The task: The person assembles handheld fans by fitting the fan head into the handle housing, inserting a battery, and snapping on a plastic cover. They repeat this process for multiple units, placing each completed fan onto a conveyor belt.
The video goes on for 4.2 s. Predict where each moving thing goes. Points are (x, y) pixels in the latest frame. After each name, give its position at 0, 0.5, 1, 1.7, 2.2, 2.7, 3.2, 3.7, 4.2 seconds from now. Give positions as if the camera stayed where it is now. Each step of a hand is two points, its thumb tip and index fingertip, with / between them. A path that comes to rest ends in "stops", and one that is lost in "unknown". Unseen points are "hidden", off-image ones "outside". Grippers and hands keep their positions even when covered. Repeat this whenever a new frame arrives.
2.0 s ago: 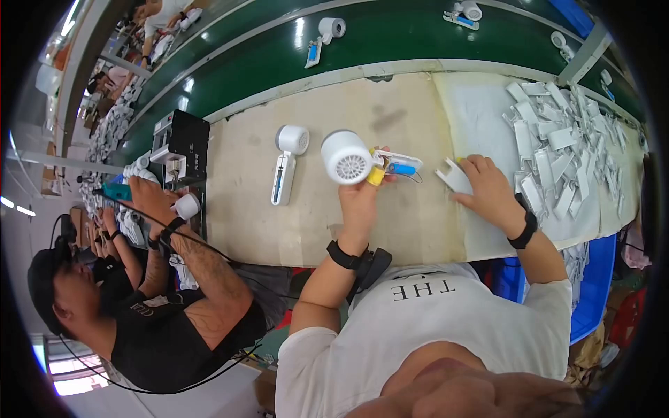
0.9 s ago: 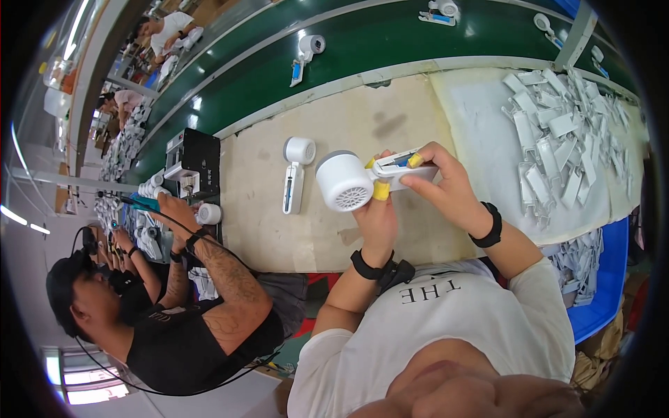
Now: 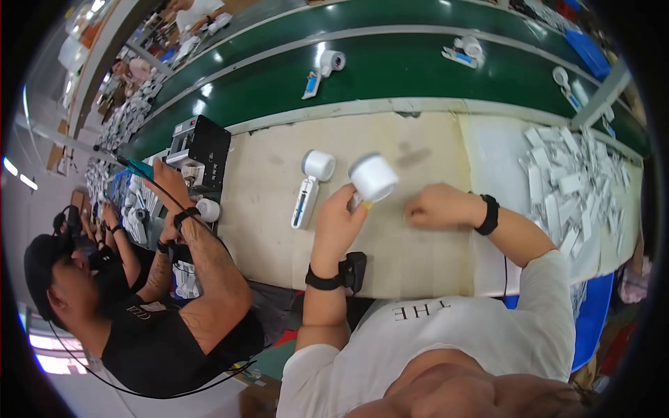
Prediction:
white handheld fan: (366, 186) (334, 192) stops
white handheld fan: (324, 71) (307, 72) (358, 107) (458, 232) (449, 250) (455, 257) (489, 239) (460, 218) (446, 210)
left hand: (370, 202)/(365, 186) (343, 213)/(325, 191) (345, 189)/(346, 176) (430, 208)/(437, 195) (429, 215)/(437, 205) (439, 224)/(443, 214) (445, 246)/(437, 228) (420, 225)/(426, 217) (409, 205)/(414, 190)
right hand: (407, 217)/(415, 209) (329, 60)/(311, 54) (403, 103)/(383, 84) (477, 203)/(463, 175) (496, 220)/(473, 171) (482, 236)/(486, 182) (467, 235)/(457, 195) (518, 238)/(525, 221) (525, 215)/(531, 195)

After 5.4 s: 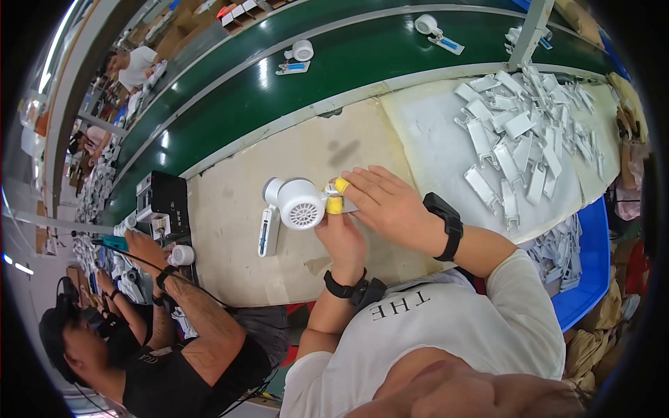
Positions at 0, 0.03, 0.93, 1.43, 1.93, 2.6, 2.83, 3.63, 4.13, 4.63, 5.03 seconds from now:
white handheld fan: (322, 202) (322, 201) (283, 200) (286, 184) (291, 193) (285, 210) (281, 205) (312, 188) (288, 191) (234, 222) (234, 222)
white handheld fan: (297, 57) (297, 57) (297, 57) (297, 57) (297, 57) (264, 74) (273, 83) (358, 180) (341, 180) (342, 177) (357, 181)
white plastic handle cover: (352, 202) (352, 201) (321, 192) (323, 187) (323, 202) hidden hidden hidden hidden hidden hidden
left hand: (332, 200)/(327, 182) (331, 199)/(324, 182) (288, 195)/(279, 178) (288, 182)/(288, 167) (296, 187)/(294, 174) (291, 224)/(275, 211) (283, 220)/(267, 206) (342, 179)/(342, 170) (292, 214)/(277, 196) (288, 198)/(282, 186) (317, 193)/(329, 171)
right hand: (364, 209)/(349, 183) (362, 210)/(348, 183) (339, 191)/(339, 187) (339, 205)/(352, 195) (348, 218)/(355, 203) (279, 88)/(276, 82) (296, 96)/(295, 91) (363, 218)/(366, 199) (368, 206)/(363, 192) (363, 173)/(333, 158) (372, 175)/(347, 145)

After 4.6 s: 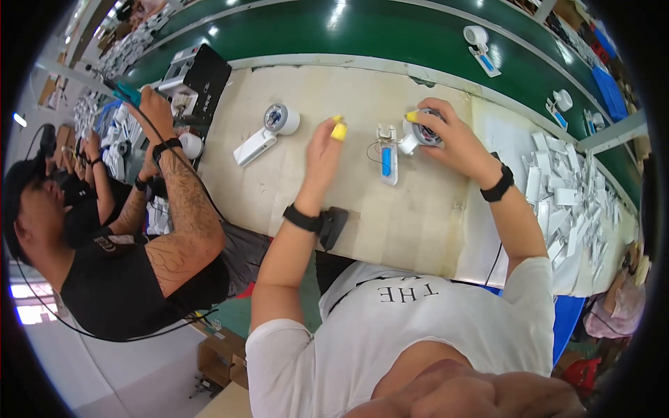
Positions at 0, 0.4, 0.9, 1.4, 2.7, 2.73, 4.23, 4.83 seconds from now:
white handheld fan: (408, 144) (429, 156) (433, 176) (439, 180) (423, 165) (421, 165) (386, 158) (373, 157)
left hand: (341, 135)/(339, 120) (390, 145)/(406, 131) (408, 170)/(413, 163) (418, 190)/(410, 178) (425, 172)/(434, 168) (423, 172)/(432, 168) (391, 162)/(395, 143) (388, 163)/(390, 142)
right hand: (429, 151)/(413, 121) (445, 158)/(445, 119) (463, 177)/(468, 144) (467, 181)/(462, 158) (501, 211)/(509, 187) (502, 212)/(508, 189) (430, 195)/(428, 170) (431, 189)/(427, 176)

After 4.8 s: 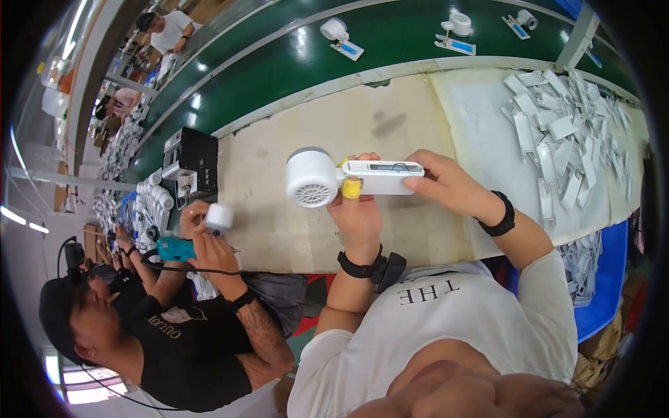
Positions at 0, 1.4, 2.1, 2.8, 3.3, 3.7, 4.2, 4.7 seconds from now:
white handheld fan: (344, 178) (263, 186) stops
white handheld fan: (341, 38) (351, 126) (416, 191) (434, 176) (424, 179) (434, 192) (406, 161) (377, 164)
left hand: (356, 178)/(353, 158) (327, 131)/(353, 125) (388, 173)/(410, 173) (415, 196)/(411, 182) (425, 205)/(418, 183) (419, 213)/(418, 206) (399, 166)/(411, 157) (380, 169)/(385, 152)
right hand: (407, 184)/(404, 172) (367, 146)/(370, 143) (452, 194)/(425, 124) (457, 151)/(461, 146) (454, 184)/(423, 137) (439, 195)/(424, 158) (540, 167)/(547, 143) (478, 201)/(476, 175)

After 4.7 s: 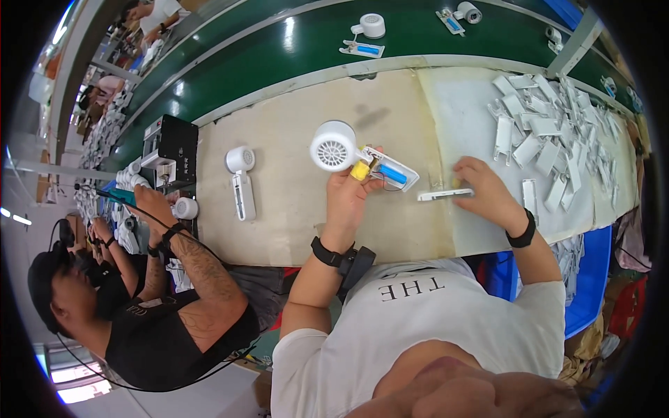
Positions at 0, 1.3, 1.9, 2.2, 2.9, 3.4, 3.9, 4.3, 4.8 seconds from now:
white handheld fan: (359, 158) (369, 173) (349, 161) (348, 164) (347, 183) (331, 174) (339, 135) stops
white plastic handle cover: (445, 194) (399, 220) (415, 157) (394, 177) (373, 173) (374, 184) (368, 141) (375, 152) (364, 144)
left hand: (361, 163)/(367, 146) (384, 182)/(376, 158) (354, 165)/(354, 145) (353, 166)/(352, 146) (350, 181)/(336, 159) (339, 174)/(334, 154) (324, 144)/(346, 133) (335, 143)/(350, 133) (344, 141)/(347, 128)
right hand: (460, 199)/(459, 173) (406, 208)/(404, 194) (426, 177)/(414, 147) (402, 197)/(397, 159) (384, 190)/(376, 155) (392, 196)/(397, 184) (388, 135)/(382, 158) (389, 169)/(395, 159) (369, 158)/(361, 123)

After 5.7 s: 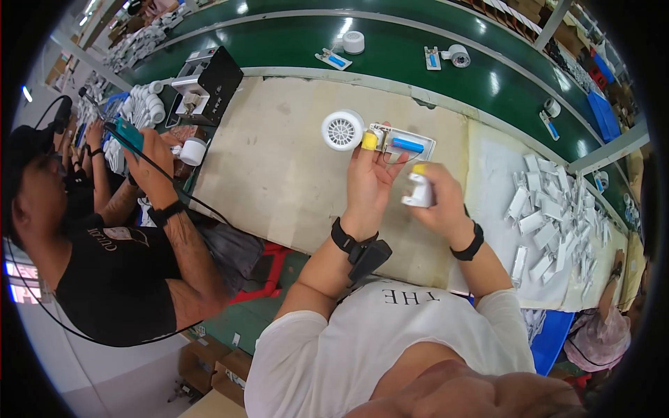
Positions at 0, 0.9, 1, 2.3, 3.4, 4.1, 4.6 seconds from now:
white handheld fan: (370, 137) (385, 156) (385, 158) (273, 140) (279, 143) stops
white handheld fan: (344, 50) (344, 50) (344, 50) (306, 47) (431, 193) (450, 197) (449, 202)
white plastic handle cover: (420, 191) (404, 165) (404, 166) hidden hidden hidden hidden
left hand: (365, 134)/(380, 126) (386, 159)/(389, 142) (387, 161)/(390, 145) (286, 155)/(265, 146) (401, 157)/(422, 165) (423, 206)/(424, 201) (427, 211)/(422, 199)
right hand: (409, 197)/(414, 168) (405, 179)/(409, 143) (403, 179)/(406, 144) (306, 67)/(314, 64) (437, 210)/(454, 160) (468, 190)/(476, 190) (468, 202)/(471, 186)

